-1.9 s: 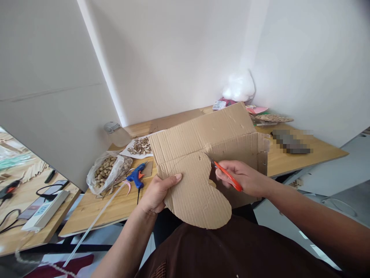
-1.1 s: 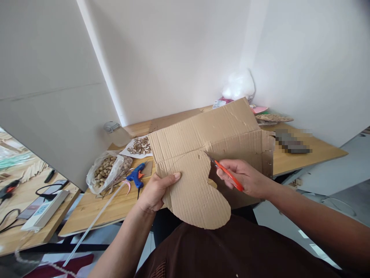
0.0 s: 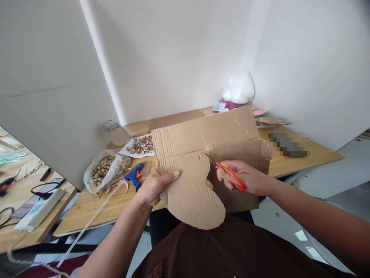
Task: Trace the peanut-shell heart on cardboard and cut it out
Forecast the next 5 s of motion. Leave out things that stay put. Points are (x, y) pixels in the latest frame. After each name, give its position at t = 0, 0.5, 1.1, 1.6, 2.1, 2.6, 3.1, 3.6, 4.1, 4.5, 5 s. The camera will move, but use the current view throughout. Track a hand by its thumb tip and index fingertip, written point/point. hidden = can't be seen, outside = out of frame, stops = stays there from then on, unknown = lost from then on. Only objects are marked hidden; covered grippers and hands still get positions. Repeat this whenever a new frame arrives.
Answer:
cardboard sheet with partly cut heart: (207, 159) (208, 158) (208, 159) (208, 159) (208, 161) (205, 161) (205, 162) (201, 159) (197, 160) stops
red-handled scissors: (227, 172) (227, 166) (227, 169) (231, 166) (231, 163) (228, 164) (228, 166) (221, 163) (218, 164) (223, 159) (225, 154)
left hand: (179, 174)/(180, 167) (181, 173)/(181, 167) (180, 173)/(181, 168) (180, 172)/(182, 166) (181, 171)/(183, 165) (179, 170)/(180, 165) (179, 171)/(181, 165) (159, 152)/(150, 147) (171, 161)/(169, 143) (171, 163)/(170, 141) (166, 161)/(170, 136)
right hand: (218, 171)/(224, 180) (217, 167)/(225, 177) (218, 171)/(233, 176) (220, 169)/(228, 176) (221, 168)/(233, 172) (218, 167)/(225, 173) (217, 169)/(231, 172) (212, 164)/(224, 169) (208, 167)/(221, 171) (211, 165)/(225, 171) (210, 160)/(229, 166)

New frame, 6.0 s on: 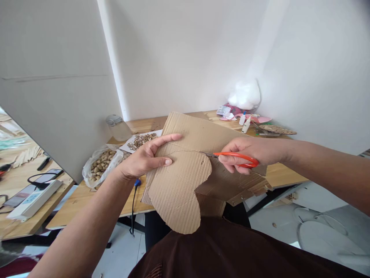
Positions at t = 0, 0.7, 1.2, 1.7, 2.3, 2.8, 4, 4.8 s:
red-handled scissors: (231, 158) (233, 165) (232, 165) (229, 163) (232, 161) (232, 161) (230, 154) (231, 153)
left hand: (173, 161)/(180, 137) (172, 163)/(180, 139) (171, 163)/(180, 138) (172, 164)/(181, 138) (173, 166)/(185, 138) (173, 165)/(185, 138) (176, 162)/(186, 136) (178, 159)/(186, 127)
right hand: (217, 164)/(235, 172) (220, 172)/(236, 173) (220, 174)/(234, 173) (217, 168)/(231, 172) (218, 171)/(236, 171) (221, 172)/(240, 170) (218, 159)/(232, 167) (219, 161)/(234, 166)

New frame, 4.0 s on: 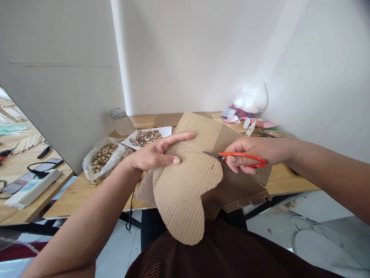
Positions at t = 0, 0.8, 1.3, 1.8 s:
cardboard sheet with partly cut heart: (206, 165) (205, 163) (207, 164) (202, 158)
red-handled scissors: (238, 158) (239, 157) (237, 155) (229, 150)
left hand: (181, 162)/(193, 135) (183, 159)/(193, 127) (185, 160)/(196, 129) (175, 139)/(176, 121)
right hand: (225, 162)/(239, 172) (226, 164)/(240, 170) (222, 162)/(236, 168) (217, 155)/(233, 160)

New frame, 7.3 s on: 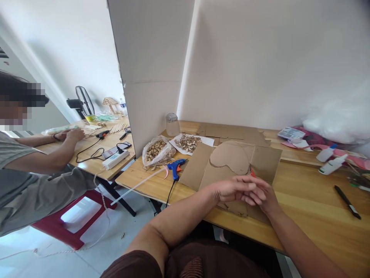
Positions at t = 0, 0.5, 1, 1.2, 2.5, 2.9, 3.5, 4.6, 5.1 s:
cardboard sheet with partly cut heart: (233, 172) (233, 172) (233, 172) (233, 172) (244, 182) (246, 182) hidden (258, 194) (260, 193)
red-handled scissors: (252, 180) (255, 182) (260, 187) (261, 188) (266, 189) (266, 188) (268, 193) (283, 222) (282, 219)
left hand: (256, 190)/(266, 189) (237, 182)/(237, 177) (241, 187)/(235, 177) (241, 187)/(235, 177) (242, 172)/(237, 176) (254, 185)/(250, 177) unknown

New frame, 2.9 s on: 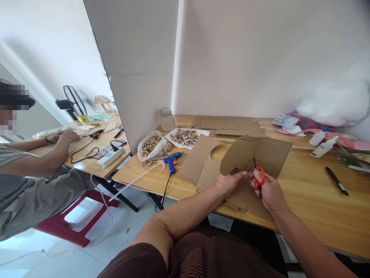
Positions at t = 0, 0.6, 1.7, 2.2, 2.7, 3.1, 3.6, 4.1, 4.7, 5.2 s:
cardboard sheet with partly cut heart: (237, 168) hidden (250, 178) (251, 177) (252, 176) (252, 175) (252, 176) (249, 177) stops
red-handled scissors: (259, 173) (261, 178) (275, 203) (273, 200) (274, 199) (277, 198) (273, 200) (270, 202) (267, 201) (267, 201)
right hand: (254, 169)/(250, 176) (256, 174)/(253, 182) (268, 193)/(265, 207) (267, 191)/(265, 206) (266, 190)/(263, 202) (267, 196)/(273, 206) (266, 197)/(262, 203) (265, 195)/(259, 203) (262, 195)/(259, 204) (259, 195)/(263, 207)

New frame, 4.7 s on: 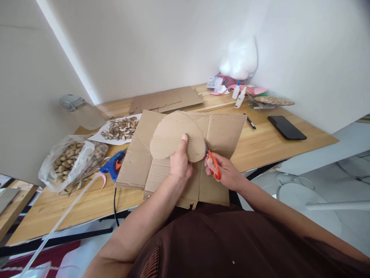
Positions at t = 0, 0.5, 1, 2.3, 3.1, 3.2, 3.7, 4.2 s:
red-handled scissors: (212, 162) (212, 162) (214, 160) (218, 164) (226, 163) (229, 162) (232, 169) (229, 169)
left hand: (186, 136)/(184, 135) (184, 137)/(183, 136) (156, 140)/(166, 137) (174, 137)/(173, 121) (168, 143)/(172, 125) (168, 143)/(172, 125) (167, 145)/(170, 127) (166, 147)/(168, 128)
right hand: (207, 160)/(208, 168) (205, 161)/(211, 169) (208, 162)/(214, 168) (212, 166)/(216, 172) (218, 158)/(214, 173) (219, 157)/(215, 172) (226, 164)/(217, 178) (220, 167)/(220, 177)

